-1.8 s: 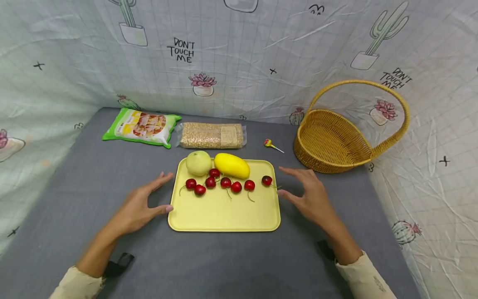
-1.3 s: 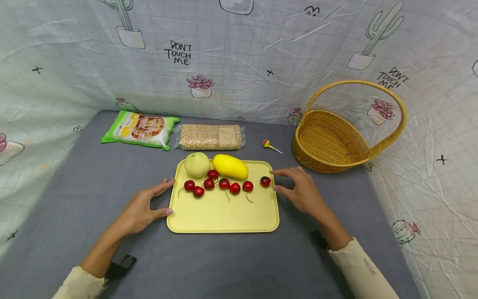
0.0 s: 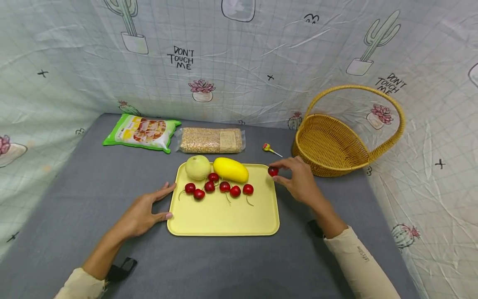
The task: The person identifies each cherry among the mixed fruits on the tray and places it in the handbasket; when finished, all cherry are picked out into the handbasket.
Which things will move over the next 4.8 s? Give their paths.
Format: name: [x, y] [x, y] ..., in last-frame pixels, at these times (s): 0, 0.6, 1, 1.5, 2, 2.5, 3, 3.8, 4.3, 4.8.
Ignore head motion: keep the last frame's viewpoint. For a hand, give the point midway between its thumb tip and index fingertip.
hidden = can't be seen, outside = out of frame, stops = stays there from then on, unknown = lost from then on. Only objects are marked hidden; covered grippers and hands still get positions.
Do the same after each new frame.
dark red cherry: [273, 171] [290, 154] [301, 145] [308, 138] [309, 137] [308, 140] [307, 144] stops
right hand: [271, 173] [290, 156] [301, 146] [307, 140] [309, 138] [308, 140] [306, 144] [307, 141] [310, 133] [302, 135]

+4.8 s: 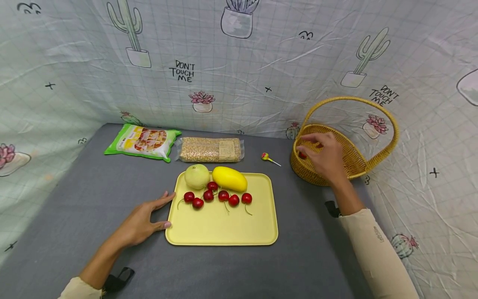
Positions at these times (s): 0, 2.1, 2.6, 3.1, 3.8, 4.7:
red cherry: [246, 199] [246, 199] [247, 199] [250, 196] [260, 186] [284, 164]
right hand: [299, 143] [245, 200] [243, 201] [246, 199] [255, 188] [282, 166]

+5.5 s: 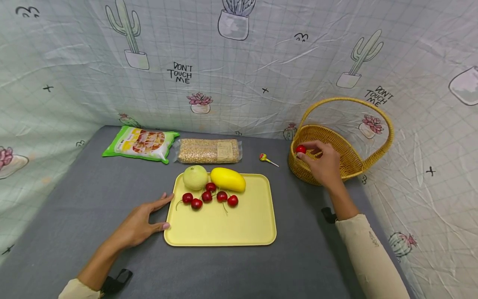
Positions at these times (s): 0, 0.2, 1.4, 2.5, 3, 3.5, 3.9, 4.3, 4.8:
red cherry: [301, 149] [305, 147] [311, 151] [310, 157] stops
right hand: [299, 150] [303, 147] [310, 150] [308, 157] [309, 151] [309, 145] [297, 149] [280, 161] [263, 180]

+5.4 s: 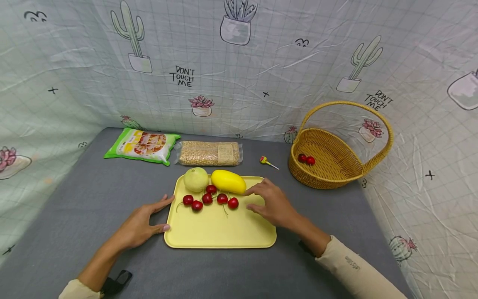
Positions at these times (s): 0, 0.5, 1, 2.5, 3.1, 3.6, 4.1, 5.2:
red cherry: [233, 203] [233, 203] [234, 207] [253, 187] [273, 168] [289, 159] [301, 153] [318, 153]
right hand: [243, 203] [232, 208] [231, 212] [250, 191] [271, 172] [288, 161] [300, 154] [317, 154]

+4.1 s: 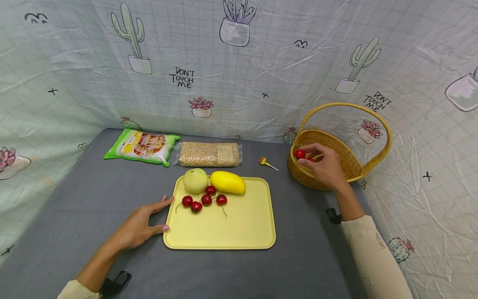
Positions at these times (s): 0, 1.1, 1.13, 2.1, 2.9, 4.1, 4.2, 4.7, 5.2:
red cherry: [300, 154] [317, 154] [318, 155] [318, 164] stops
right hand: [299, 155] [317, 155] [317, 156] [317, 165] [320, 158] [288, 156] [284, 159] [262, 175] [241, 192]

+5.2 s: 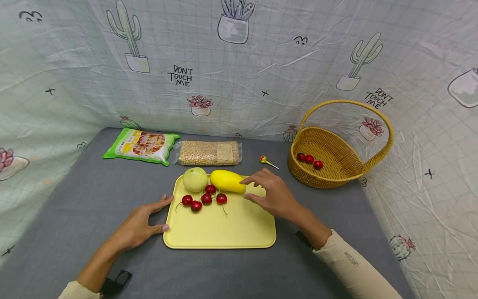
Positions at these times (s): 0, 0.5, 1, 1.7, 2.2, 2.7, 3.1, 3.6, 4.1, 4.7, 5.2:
red cherry: [221, 199] [221, 199] [221, 199] [226, 205] [230, 205] [235, 203] [244, 194] [258, 182] [278, 170] [300, 158] [321, 153]
right hand: [241, 191] [229, 200] [221, 203] [221, 210] [226, 210] [231, 206] [241, 196] [256, 184] [275, 171] [300, 158] [319, 153]

